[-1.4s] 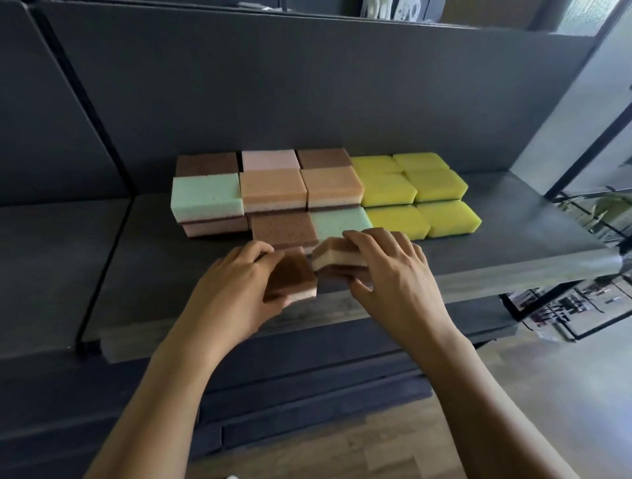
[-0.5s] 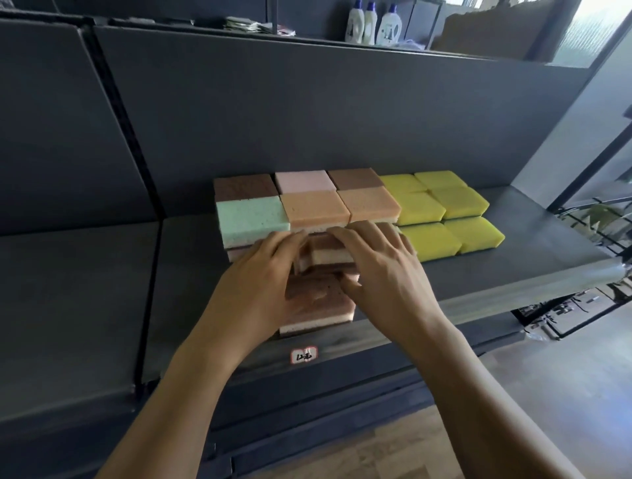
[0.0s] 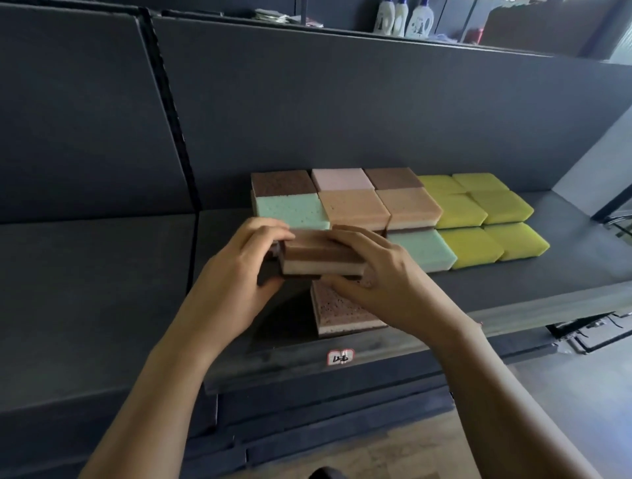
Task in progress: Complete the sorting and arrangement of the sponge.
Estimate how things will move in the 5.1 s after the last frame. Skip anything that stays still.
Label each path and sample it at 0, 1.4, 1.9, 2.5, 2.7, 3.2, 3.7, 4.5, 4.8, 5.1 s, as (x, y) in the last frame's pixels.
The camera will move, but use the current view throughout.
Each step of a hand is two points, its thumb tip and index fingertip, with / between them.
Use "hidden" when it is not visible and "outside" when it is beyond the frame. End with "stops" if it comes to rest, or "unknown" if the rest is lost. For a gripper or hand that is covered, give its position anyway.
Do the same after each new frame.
brown-topped layered sponge: (346, 308) (346, 308) (346, 308) (346, 308) (346, 308) (346, 308) (346, 308) (346, 308) (346, 308) (395, 296)
brown-topped layered sponge: (320, 254) (299, 272) (301, 277) (298, 277) (303, 276) (308, 268) stops
left hand: (284, 279)/(291, 237) (297, 301)/(289, 247) (297, 304)/(294, 252) (292, 303)/(296, 254) (295, 303)/(300, 256) (293, 292)/(310, 254) (290, 285)/(307, 253) (315, 285)/(315, 252) (388, 298)/(369, 262) (383, 333)/(375, 290)
right hand: (325, 278)/(326, 230) (358, 324)/(348, 281) (353, 303)/(351, 258) (334, 284)/(335, 257) (342, 273)/(335, 258) (356, 272)/(338, 256) (354, 272)/(339, 248) (360, 271)/(345, 242) (396, 272)/(378, 250) (421, 282)/(405, 258)

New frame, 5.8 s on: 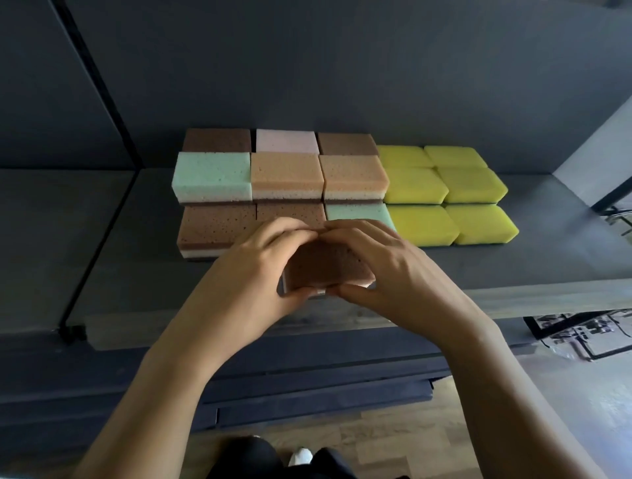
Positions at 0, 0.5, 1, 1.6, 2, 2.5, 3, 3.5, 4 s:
brown-topped layered sponge: (326, 265) (350, 230) (362, 213) (360, 212) (359, 211) (370, 209) stops
left hand: (316, 291)/(318, 233) (300, 259)/(301, 202) (313, 241)/(312, 212) (308, 245)/(308, 219) (310, 245)/(310, 221) (248, 256)/(242, 240) outside outside outside
right hand: (331, 288)/(324, 234) (353, 250)/(351, 206) (367, 230)/(364, 190) (361, 236)/(351, 190) (356, 236)/(350, 191) (288, 237)/(279, 200) outside outside outside

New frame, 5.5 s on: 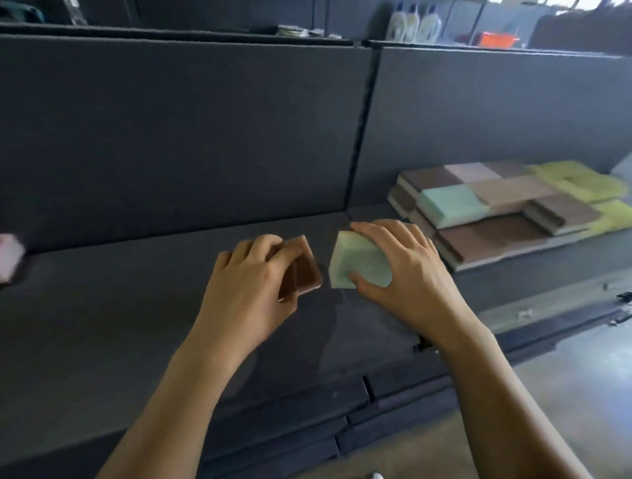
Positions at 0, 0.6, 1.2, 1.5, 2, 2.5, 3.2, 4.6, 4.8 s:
brown-topped layered sponge: (294, 269) (409, 266) (400, 268) (395, 269) (387, 271) stops
mint green sponge: (359, 261) (476, 243) (475, 236) (474, 236) (514, 230) (542, 223) (527, 223) (539, 219) (547, 217)
left hand: (291, 298)/(295, 251) (426, 281)/(425, 240) (460, 265)/(456, 212) (479, 261)/(467, 200) (524, 248)/(507, 208) (552, 239)/(535, 205) (538, 244)/(537, 211) (551, 241)/(538, 208) (508, 251)/(493, 218)
right hand: (354, 280)/(357, 226) (473, 256)/(472, 211) (471, 261)/(477, 204) (480, 260)/(478, 205) (520, 254)/(524, 191) (560, 242)/(560, 195) (557, 241)/(551, 204) (568, 229)/(555, 195) (537, 223)/(524, 196)

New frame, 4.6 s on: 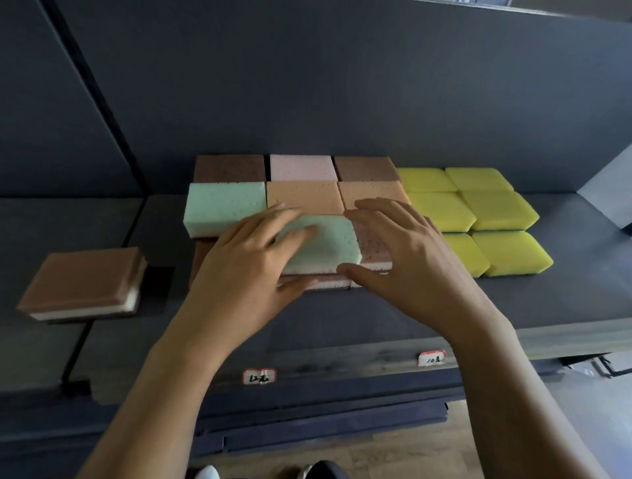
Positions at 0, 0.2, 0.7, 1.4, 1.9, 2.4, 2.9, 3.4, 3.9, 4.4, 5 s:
brown-topped layered sponge: (84, 283) (84, 283) (92, 284) (148, 255) (216, 254) (227, 250) (237, 245) (237, 245) (224, 244) stops
left hand: (309, 279)/(309, 230) (225, 285)/(223, 235) (84, 324)/(86, 259) (126, 291)/(129, 234) (202, 286)/(203, 234) (213, 280)/(212, 229) (228, 277)/(233, 230) (228, 277)/(243, 236) (198, 286)/(186, 234) outside outside
right hand: (342, 267)/(348, 213) (266, 253)/(273, 208) (105, 274)/(116, 234) (168, 247)/(183, 212) (269, 257)/(280, 216) (292, 275)/(288, 224) (290, 274)/(285, 227) (290, 275)/(286, 229) (248, 272)/(240, 220) outside outside

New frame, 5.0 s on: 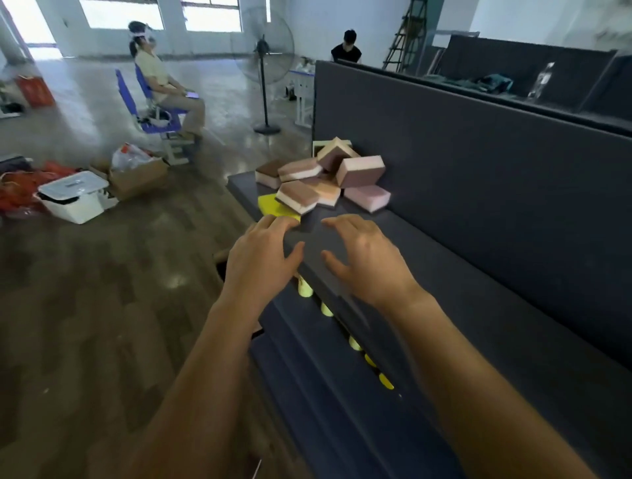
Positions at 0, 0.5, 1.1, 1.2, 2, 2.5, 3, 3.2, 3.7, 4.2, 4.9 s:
yellow scouring sponge: (278, 207) (278, 207) (283, 210) (281, 212) (349, 235) (584, 421) outside outside outside hidden hidden
brown-topped layered sponge: (297, 197) (297, 197) (303, 191) (306, 197) (395, 233) outside outside outside outside hidden hidden
left hand: (300, 242)/(294, 222) (280, 227)/(274, 211) (285, 225)/(268, 185) (286, 226)/(272, 187) (355, 256)/(362, 215) outside outside outside outside unknown
right hand: (324, 252)/(326, 219) (293, 209)/(300, 186) (286, 199)/(297, 190) (295, 206)/(304, 197) (384, 244)/(410, 217) outside outside outside outside unknown

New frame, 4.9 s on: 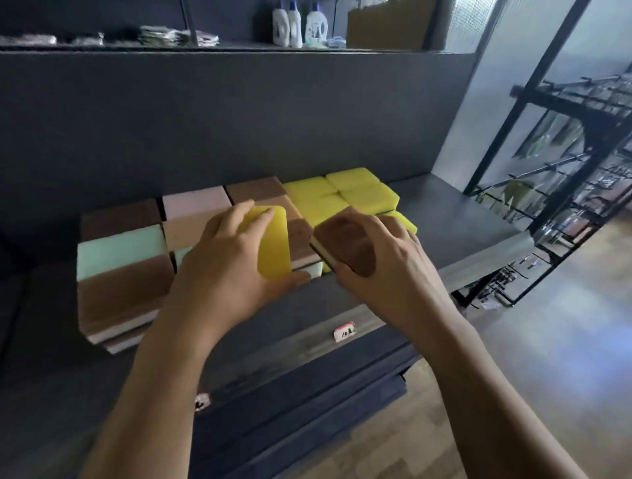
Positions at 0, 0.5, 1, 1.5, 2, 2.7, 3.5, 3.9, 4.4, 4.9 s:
yellow scouring sponge: (268, 242) (259, 236) (247, 239) stops
brown-topped layered sponge: (345, 243) (316, 230) (335, 267) (330, 303) (322, 300) (308, 294) stops
left hand: (311, 273)/(274, 204) (296, 249)/(274, 192) (329, 291)/(317, 237) (335, 338)/(311, 289) (322, 328)/(302, 292) (298, 333)/(283, 300) (294, 334)/(284, 306) (293, 328)/(292, 301) (299, 319)/(294, 299) (287, 257)/(239, 227)
right hand: (334, 266)/(345, 211) (310, 257)/(315, 199) (342, 298)/(330, 243) (354, 326)/(332, 280) (343, 322)/(324, 282) (331, 309)/(318, 281) (332, 318)/(316, 287) (338, 309)/(322, 288) (329, 298)/(319, 268) (309, 254)/(301, 235)

